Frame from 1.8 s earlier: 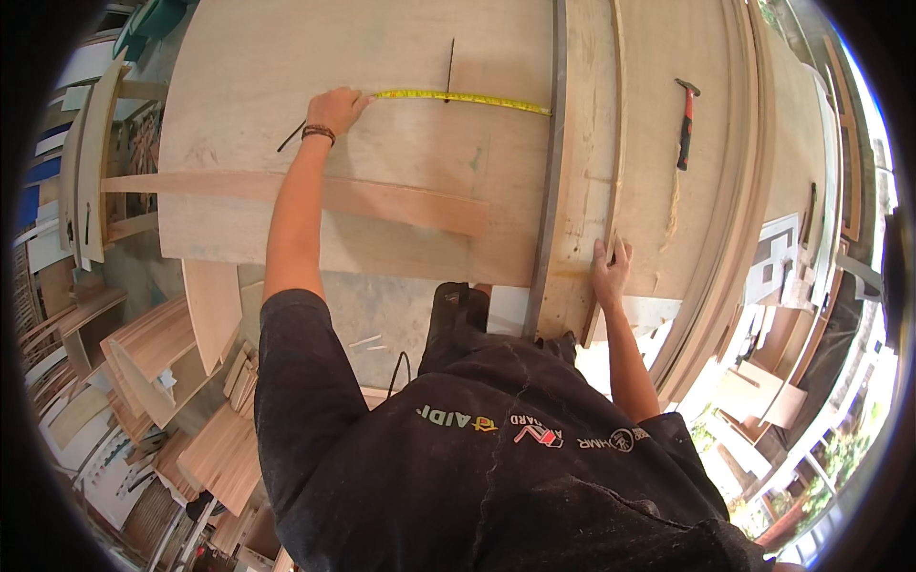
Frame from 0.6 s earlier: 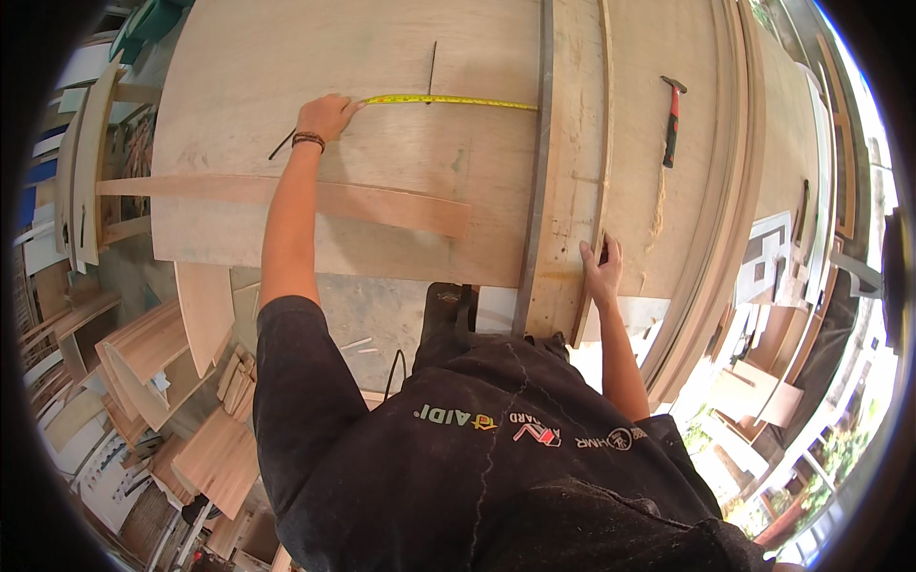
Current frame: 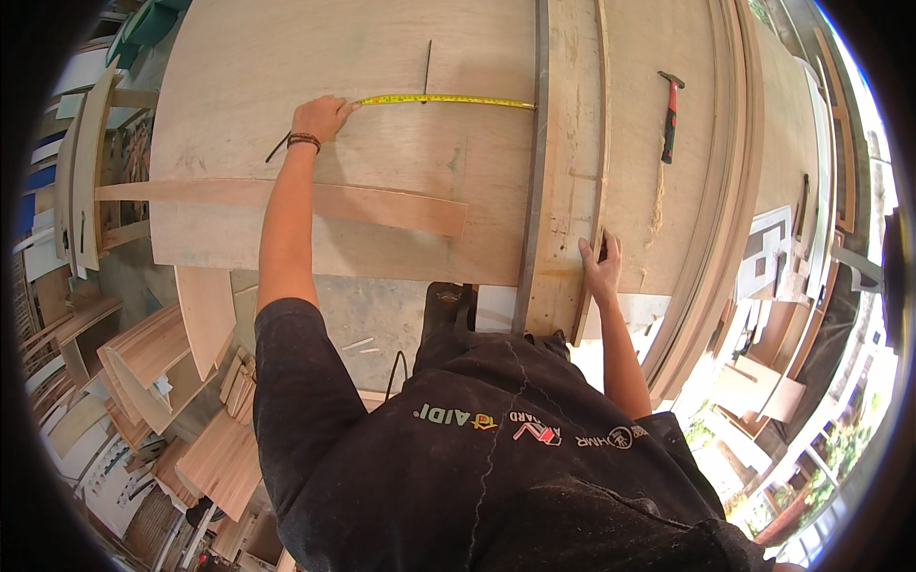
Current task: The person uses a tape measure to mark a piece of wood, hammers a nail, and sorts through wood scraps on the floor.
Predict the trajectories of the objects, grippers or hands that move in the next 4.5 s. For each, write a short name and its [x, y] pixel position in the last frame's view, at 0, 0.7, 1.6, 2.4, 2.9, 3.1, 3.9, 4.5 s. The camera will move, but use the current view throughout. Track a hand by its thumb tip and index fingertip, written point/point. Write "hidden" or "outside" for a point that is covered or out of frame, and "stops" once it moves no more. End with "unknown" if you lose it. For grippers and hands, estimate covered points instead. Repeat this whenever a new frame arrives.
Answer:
yellow tape measure: [334, 113] [332, 113] [309, 152] [358, 282] [424, 353] [424, 366] [486, 320] [617, 229]
red and black hammer: [671, 114] [671, 114] [669, 116] [588, 266] [605, 88] [600, 21] [653, 164] [647, 191]
left hand: [356, 105]/[339, 115] [358, 104]/[337, 116] [337, 133]/[319, 143] [375, 246]/[364, 255] [447, 324]/[435, 319] [444, 334]/[432, 335] [487, 295]/[488, 289] [547, 314]/[530, 287]
right hand: [582, 241]/[599, 229] [581, 243]/[599, 229] [661, 135]/[672, 135] [582, 292]/[589, 269] [594, 127]/[600, 111] [597, 49]/[605, 38] [645, 182]/[659, 169] [628, 224]/[620, 227]

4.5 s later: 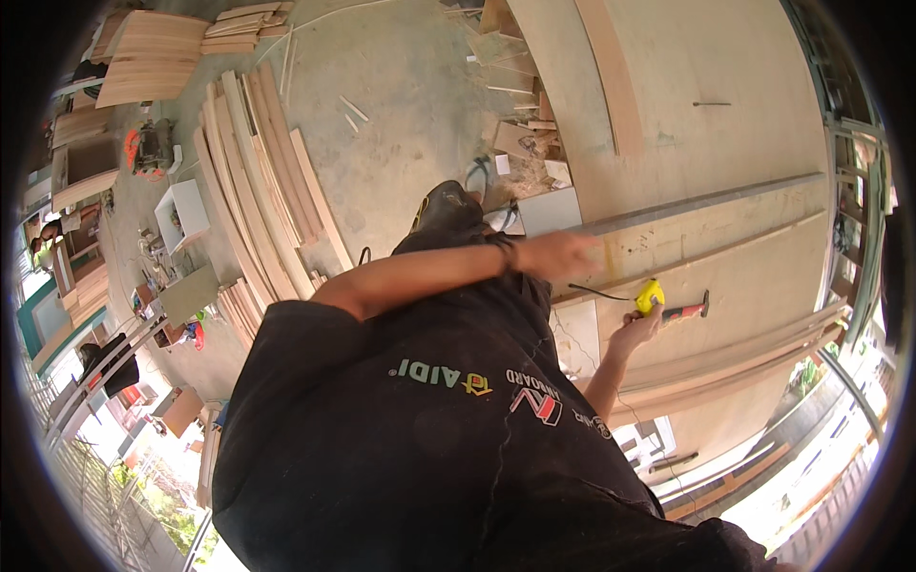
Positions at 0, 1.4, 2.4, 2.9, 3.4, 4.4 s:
rectangular plywood scrap board: hidden [567, 51] [553, 46] [485, 112] [466, 159] [496, 134]
left hand: [594, 264]/[596, 239] [390, 141]/[376, 133] [384, 127]/[374, 128] [420, 4]/[429, 9] outside outside
right hand: [661, 305]/[651, 300] [492, 79]/[498, 83] [568, 80]/[572, 89] [503, 152]/[511, 158] [462, 233]/[453, 253] [433, 224]/[443, 221]

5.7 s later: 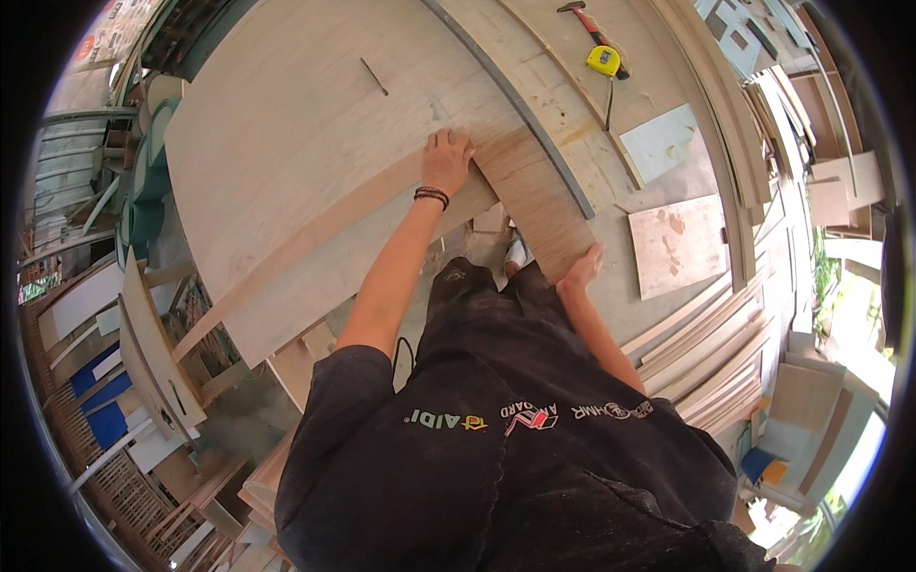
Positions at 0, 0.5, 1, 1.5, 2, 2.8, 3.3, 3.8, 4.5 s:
long thin wood strip: [315, 230] [330, 212] [332, 209] [332, 207] [331, 202] [334, 197] [338, 195] [326, 187] [317, 161]
rectangular plywood scrap board: [537, 204] [534, 201] [535, 201] [532, 188] [533, 188] [535, 189] [526, 181] [513, 161] [496, 133]
left hand: [472, 151]/[468, 131] [509, 114]/[497, 100] [497, 110]/[492, 101] [490, 96]/[486, 87] [489, 92]/[481, 86] [492, 88]/[486, 88] [496, 91]/[487, 91] [485, 78]/[479, 79] [469, 60]/[466, 59]
right hand: [604, 244]/[596, 244] [597, 241]/[589, 245] [598, 246]/[586, 245] [594, 229]/[583, 230] [584, 232]/[593, 236] [574, 221]/[595, 229] [528, 220]/[532, 215] [524, 196]/[525, 195] [505, 167]/[507, 166]

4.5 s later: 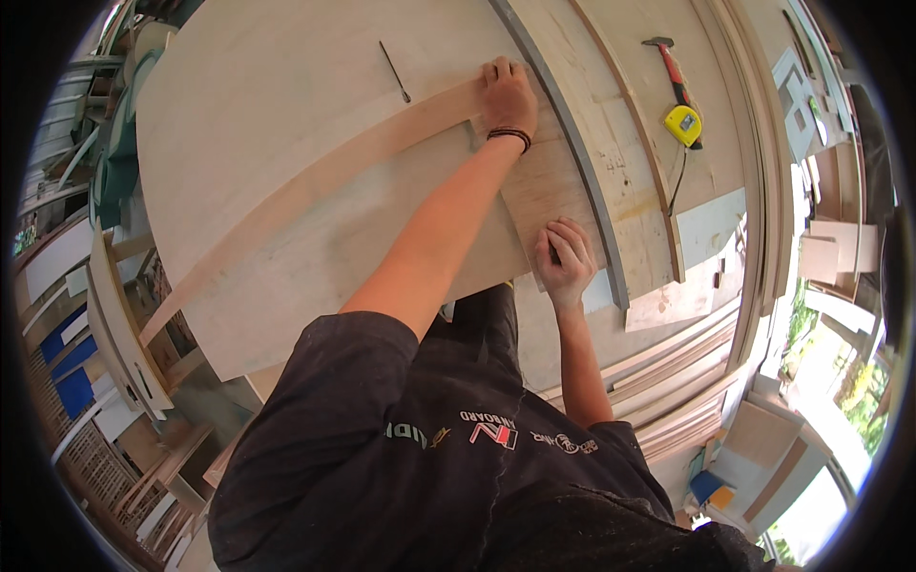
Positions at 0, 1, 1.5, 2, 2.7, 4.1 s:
long thin wood strip: [308, 186] [285, 146] [237, 171] [237, 171] [229, 205] [193, 296]
rectangular plywood scrap board: [544, 189] [507, 122] [472, 41] [478, 45] [468, 63] [379, 140]
short wood strip offcut: hidden hidden [408, 12] outside [221, 215] [292, 361]
left hand: [522, 76]/[518, 72] [493, 35]/[490, 29] outside outside [297, 186]/[274, 158] [276, 344]/[282, 338]
right hand: [546, 234]/[550, 234] [523, 176]/[525, 175] [484, 97]/[488, 97] [486, 95]/[490, 93] [500, 110]/[502, 107] [319, 331]/[323, 303]

